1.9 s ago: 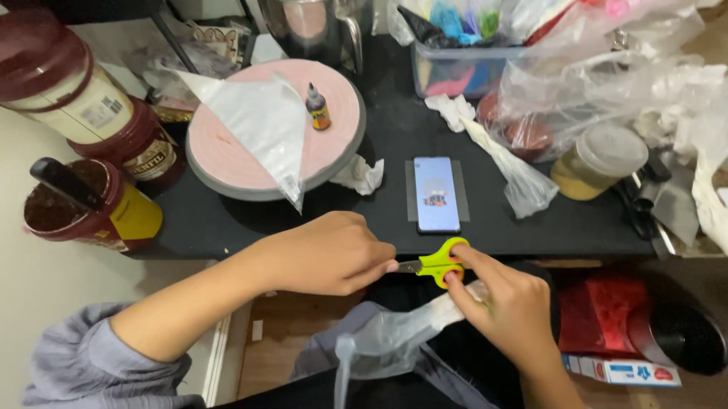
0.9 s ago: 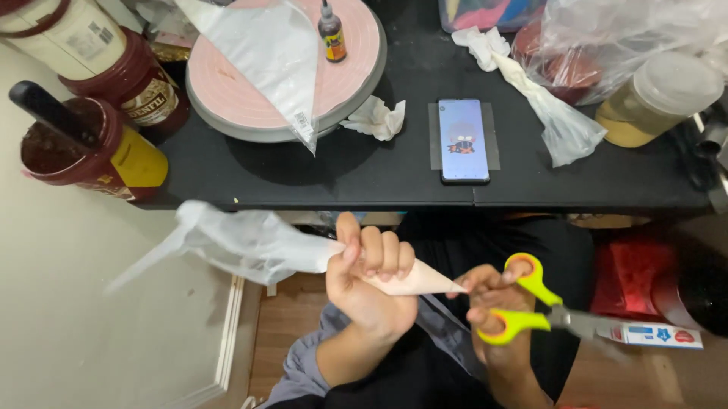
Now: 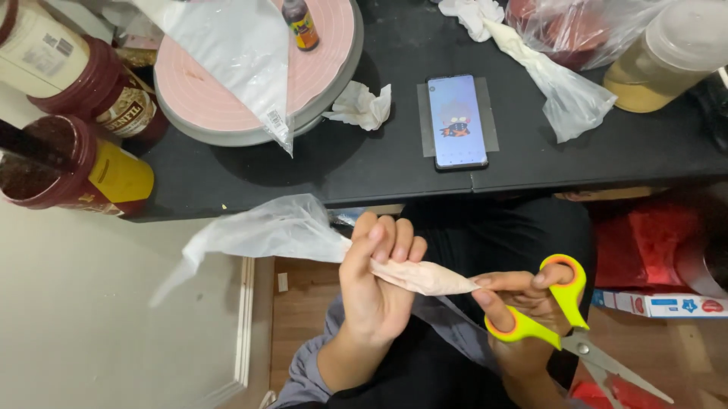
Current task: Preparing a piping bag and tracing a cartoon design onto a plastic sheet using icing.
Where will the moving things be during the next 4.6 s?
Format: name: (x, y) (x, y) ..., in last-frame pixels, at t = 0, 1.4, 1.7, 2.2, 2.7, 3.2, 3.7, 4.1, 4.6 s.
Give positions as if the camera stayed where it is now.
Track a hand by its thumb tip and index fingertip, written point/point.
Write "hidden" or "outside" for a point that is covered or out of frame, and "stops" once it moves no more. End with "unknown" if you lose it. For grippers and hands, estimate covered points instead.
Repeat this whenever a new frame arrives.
yellow-green handled scissors: (563, 335) (480, 330) (476, 329) (474, 328) (475, 327) (475, 330) (473, 334) (536, 335) (516, 323)
piping bag with peach icing: (364, 259) (416, 269) (416, 263) (415, 264) (413, 268) (410, 271) (408, 274) (398, 260) (396, 259)
left hand: (370, 226)/(368, 253) (367, 285)/(349, 299) (320, 271)/(350, 294) (298, 272)/(347, 292) (294, 266)/(347, 289) unknown
right hand: (483, 289)/(536, 277) (480, 355)/(458, 328) (466, 351)/(455, 329) (458, 357)/(454, 323) (461, 358)/(462, 331) (459, 358)/(474, 341) (459, 359)/(471, 342) (471, 309)/(482, 291) (447, 295)/(461, 284)

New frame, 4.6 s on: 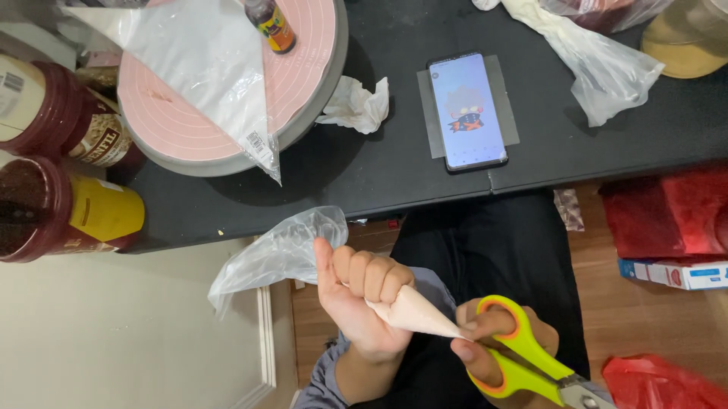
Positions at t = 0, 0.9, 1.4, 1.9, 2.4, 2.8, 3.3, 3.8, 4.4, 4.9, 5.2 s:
yellow-green handled scissors: (539, 369) (361, 177) (350, 186) stops
piping bag with peach icing: (392, 304) (253, 330) (467, 180) (664, 58) outside (515, 59) (496, 77) (494, 87) (533, 41) (536, 50) (531, 49)
left hand: (314, 239)/(344, 287) (269, 333)/(300, 316) (471, 210)/(444, 129) (485, 66)/(490, 31) (448, 33)/(448, 26) (446, 21)/(448, 15) (467, 59)/(458, 15) (446, 88)/(466, 65) (455, 81)/(473, 63) stops
right hand: (455, 344)/(471, 332) (373, 200)/(388, 174) (429, 242)/(414, 214) outside/(702, 47) outside outside/(585, 30) outside/(572, 60) (563, 10)/(558, 66) outside/(542, 65) stops

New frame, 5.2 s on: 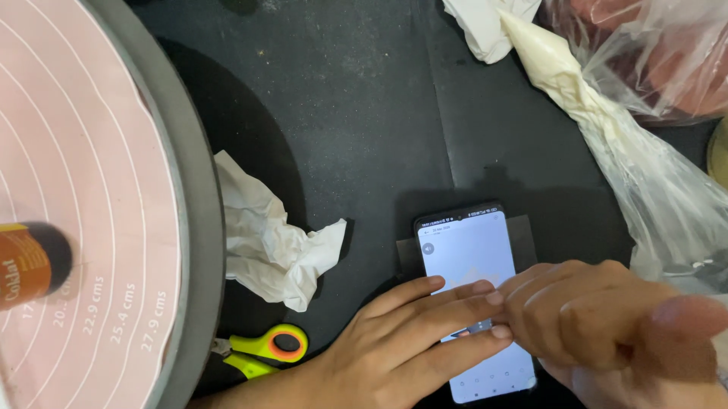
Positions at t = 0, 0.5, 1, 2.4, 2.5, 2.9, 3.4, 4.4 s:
right hand: (691, 297)/(619, 354) (687, 289)/(619, 363) (680, 286)/(617, 358) (670, 289)/(619, 361) (670, 283)/(616, 360) (676, 284)/(621, 354) (668, 282)/(621, 352) (662, 284)/(616, 349)

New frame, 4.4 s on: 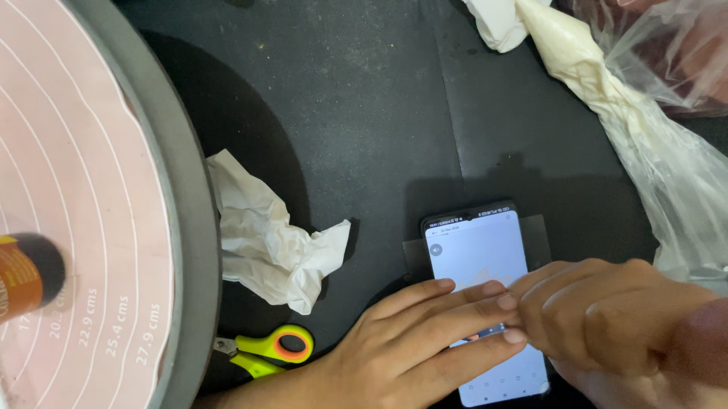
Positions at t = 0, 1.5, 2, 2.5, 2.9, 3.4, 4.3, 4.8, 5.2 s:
right hand: (699, 294)/(641, 358) (700, 304)/(640, 361) (686, 301)/(637, 360) (688, 296)/(632, 362) (684, 300)/(630, 358) (697, 292)/(638, 361) (697, 293)/(638, 359) (685, 297)/(634, 360) (693, 291)/(638, 360)

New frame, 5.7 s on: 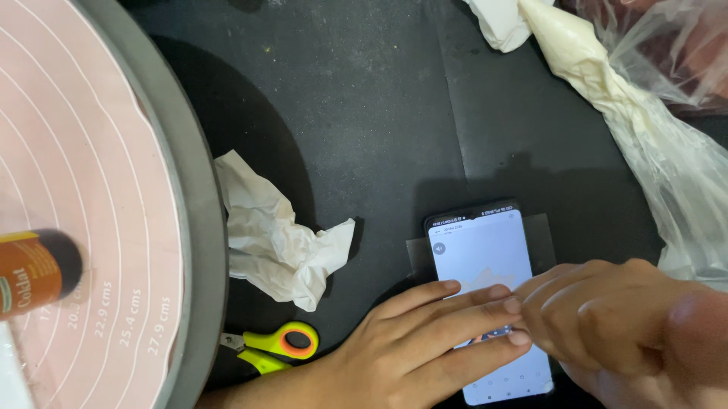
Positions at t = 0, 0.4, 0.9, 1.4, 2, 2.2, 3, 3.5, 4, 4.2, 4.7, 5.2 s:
left hand: (478, 370)/(518, 335) (480, 372)/(518, 341) (478, 374)/(513, 325) (478, 374)/(518, 328) (479, 373)/(517, 327) (482, 371)/(517, 325) (484, 372)/(519, 323) stops
right hand: (692, 288)/(642, 359) (696, 291)/(639, 360) (650, 295)/(643, 345) (691, 284)/(647, 349) (672, 279)/(641, 343) (668, 279)/(640, 345) (672, 283)/(650, 344) (669, 286)/(645, 345) (682, 282)/(647, 347) (679, 293)/(645, 350) (703, 287)/(645, 349) (671, 291)/(642, 351)

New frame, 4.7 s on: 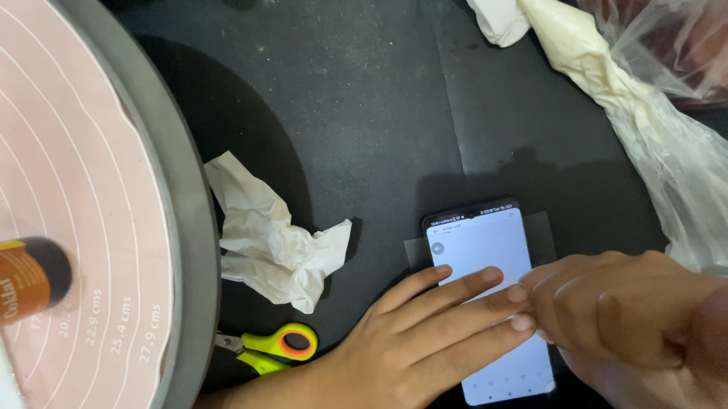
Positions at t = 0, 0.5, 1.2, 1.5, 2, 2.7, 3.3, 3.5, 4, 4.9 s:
left hand: (480, 381)/(519, 319) (480, 376)/(522, 319) (482, 380)/(520, 322) (481, 380)/(521, 324) (479, 375)/(517, 330) (477, 375)/(516, 324) (471, 368)/(518, 323) (476, 368)/(514, 325) (481, 376)/(523, 325) (467, 376)/(514, 325)
right hand: (709, 285)/(650, 348) (675, 288)/(647, 350) (678, 297)/(647, 351) (649, 299)/(644, 346) (640, 308)/(648, 346) (637, 292)/(638, 346) (683, 272)/(643, 350) (685, 277)/(647, 350) (593, 330)/(637, 353) (547, 355)/(589, 354)

